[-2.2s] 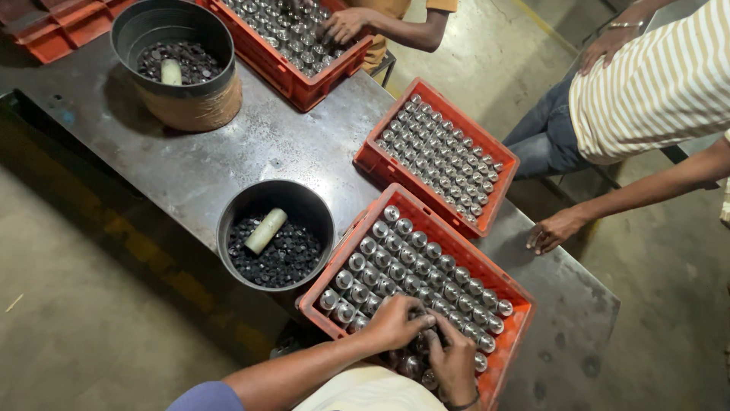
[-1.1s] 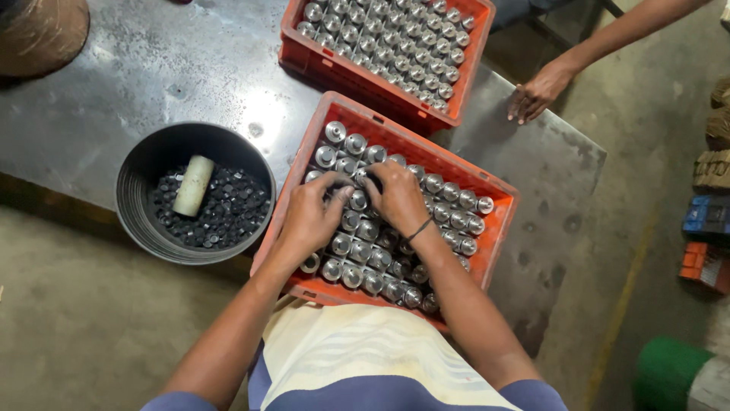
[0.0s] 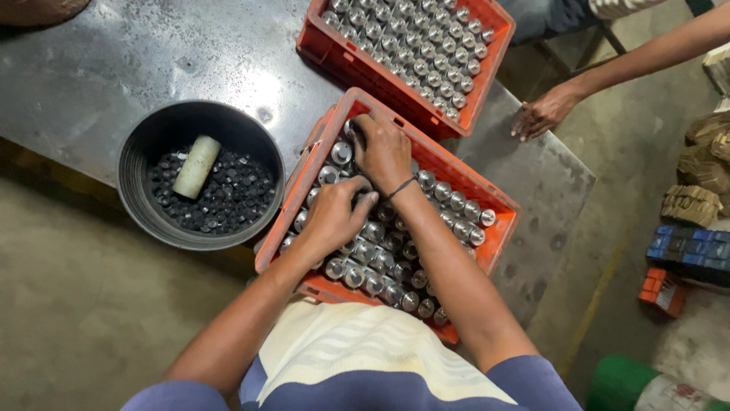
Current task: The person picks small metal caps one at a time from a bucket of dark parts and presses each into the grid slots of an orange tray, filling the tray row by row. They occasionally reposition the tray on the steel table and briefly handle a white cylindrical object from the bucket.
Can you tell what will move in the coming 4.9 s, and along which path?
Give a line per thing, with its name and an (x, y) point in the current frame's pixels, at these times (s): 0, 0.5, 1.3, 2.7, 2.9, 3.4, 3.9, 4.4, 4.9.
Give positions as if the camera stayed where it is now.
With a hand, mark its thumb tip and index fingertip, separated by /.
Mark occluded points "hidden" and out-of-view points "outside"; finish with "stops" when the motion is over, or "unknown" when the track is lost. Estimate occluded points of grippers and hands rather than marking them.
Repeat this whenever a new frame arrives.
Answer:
left hand: (374, 196)/(370, 188) (394, 233)/(381, 207) (430, 133)/(441, 160) (464, 177)/(461, 189) (470, 179)/(466, 187) (453, 156)/(452, 158) (264, 108)/(264, 111) (234, 201)/(231, 160) (234, 187)/(221, 181)
right hand: (353, 130)/(354, 116) (384, 248)/(385, 228) (435, 185)/(441, 175) (440, 215)/(451, 203) (443, 221)/(446, 212) (426, 221)/(432, 221) (414, 260)/(426, 253) (411, 302)/(415, 299) (419, 307)/(422, 303)

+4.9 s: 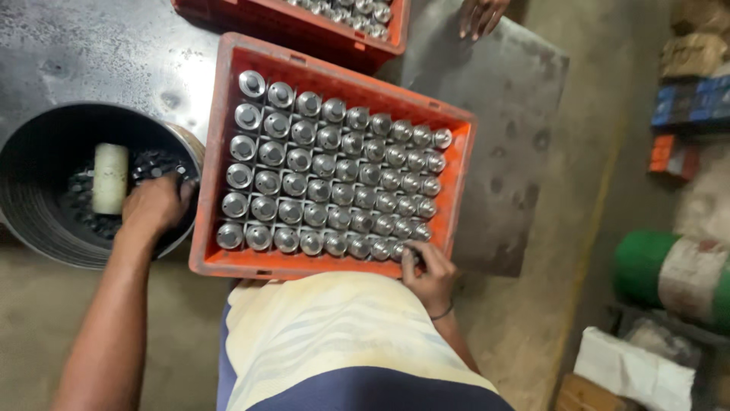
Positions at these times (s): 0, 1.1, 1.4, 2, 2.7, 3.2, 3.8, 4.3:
left hand: (190, 186)/(177, 184) (393, 167)/(397, 160) (401, 170)/(398, 170) (406, 162)/(407, 154) (394, 175)/(402, 158) (414, 176)/(408, 166) (414, 187)/(422, 156) (397, 185)/(391, 173)
right hand: (408, 249)/(409, 244) (390, 205)/(396, 197) (385, 211)/(389, 202) (391, 202)/(394, 194) (411, 211)/(416, 201) (409, 207)/(414, 195) (436, 195)/(437, 184) (418, 197)/(423, 184)

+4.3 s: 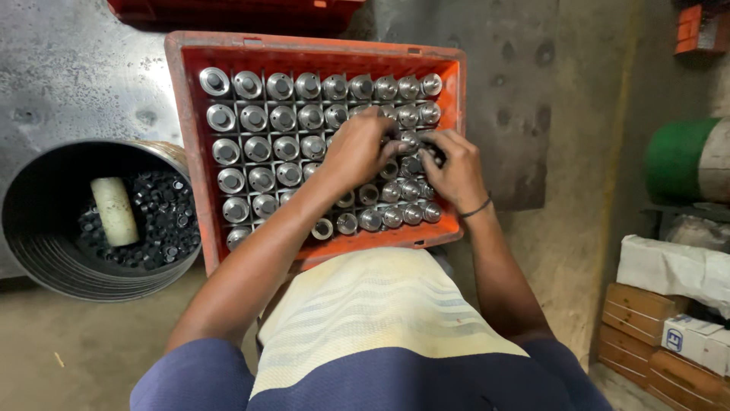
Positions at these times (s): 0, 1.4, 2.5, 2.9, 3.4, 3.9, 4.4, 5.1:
handful of small black caps: hidden hidden hidden hidden hidden (376, 191) (335, 168) (304, 195)
left hand: (397, 144)/(389, 134) (390, 133)/(388, 139) (198, 211)/(172, 196) (167, 216)/(151, 210) (145, 179)/(153, 199) (400, 195)/(387, 198) (352, 165)/(346, 174) (328, 197)/(318, 200)
right hand: (423, 151)/(424, 137) (419, 136)/(416, 116) (441, 208)/(447, 205) (435, 212)/(438, 209) (427, 205)/(433, 199) (414, 211)/(410, 192) (392, 236)/(394, 222) (419, 234)/(421, 220)

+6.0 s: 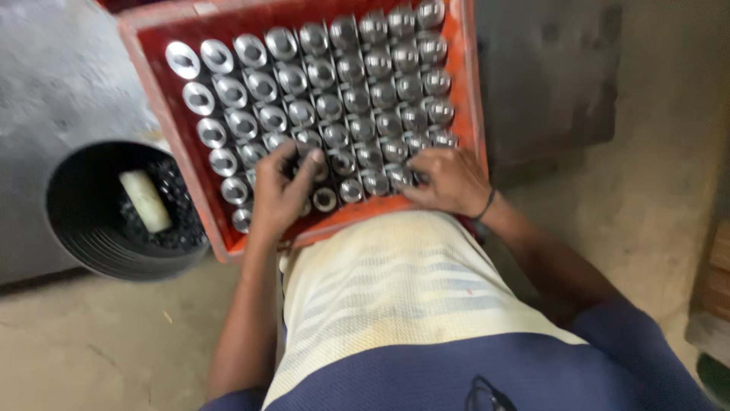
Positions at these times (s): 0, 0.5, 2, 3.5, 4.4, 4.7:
shiny metal cylinder: (399, 178) (439, 186) (466, 237) outside (611, 6) outside
handful of small black caps: (295, 161) (293, 157) (294, 159) (297, 147) (275, 149) (270, 150)
left hand: (321, 154)/(320, 157) (317, 151)/(315, 157) (320, 152)/(317, 159) (320, 141)/(311, 151) (297, 146)/(297, 151) (289, 147)/(291, 152)
right hand: (402, 185)/(413, 172) (406, 226)/(404, 162) (426, 287)/(415, 203) outside outside outside

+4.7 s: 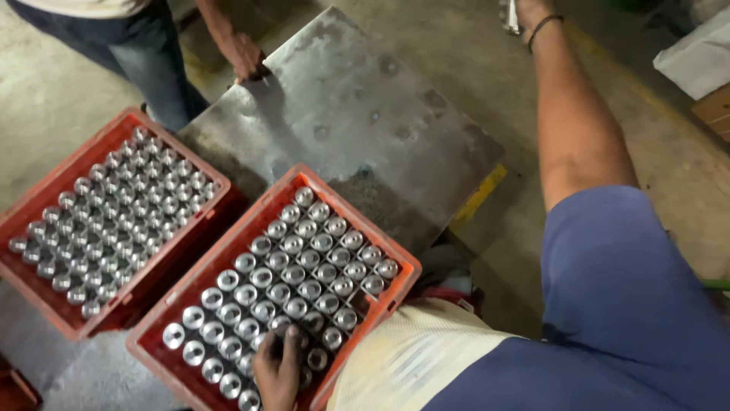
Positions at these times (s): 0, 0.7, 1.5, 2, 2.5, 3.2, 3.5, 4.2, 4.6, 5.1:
shiny metal cylinder: (510, 15) (321, 40) hidden hidden hidden hidden hidden hidden hidden hidden
handful of small black caps: (279, 342) (270, 362) (276, 359) (262, 364) (273, 367) (309, 324) (296, 252) (305, 278) (310, 293) (307, 307)
left hand: (292, 330)/(297, 331) (281, 345)/(287, 345) (289, 342)/(292, 341) (272, 348)/(278, 346) (285, 351)/(289, 345) (326, 312)/(319, 309) (304, 243)/(300, 235) (301, 231)/(293, 231) (318, 295)/(322, 277) (320, 293)/(320, 285)
right hand: outside (309, 15)/(314, 13) unknown

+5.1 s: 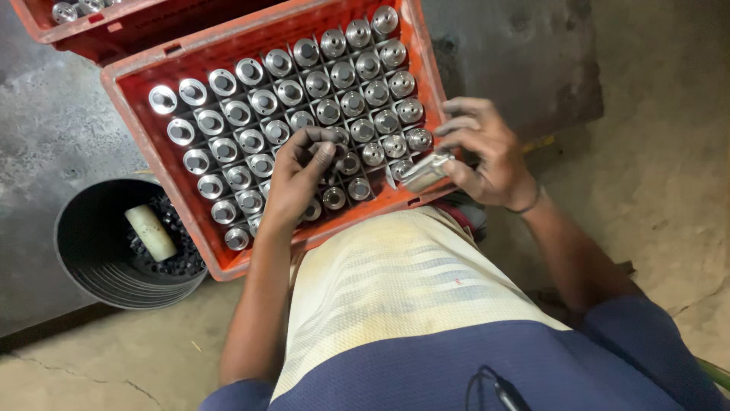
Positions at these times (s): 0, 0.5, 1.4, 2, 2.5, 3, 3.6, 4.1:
shiny metal cylinder: (427, 171) (385, 182) stops
handful of small black caps: (313, 153) (327, 149) hidden hidden hidden hidden hidden hidden
left hand: (333, 147)/(336, 139) (337, 138)/(345, 138) (381, 154)/(366, 138) (377, 150)/(363, 140) (229, 204)/(201, 178) (154, 177)/(168, 187) (377, 98)/(377, 105) (339, 48)/(343, 40)
right hand: (447, 161)/(446, 149) (388, 179)/(389, 156) (397, 156)/(395, 140) (415, 143)/(411, 136) (408, 142)/(409, 125) (416, 141)/(418, 132) (408, 119)/(404, 103) (383, 21)/(379, 9)

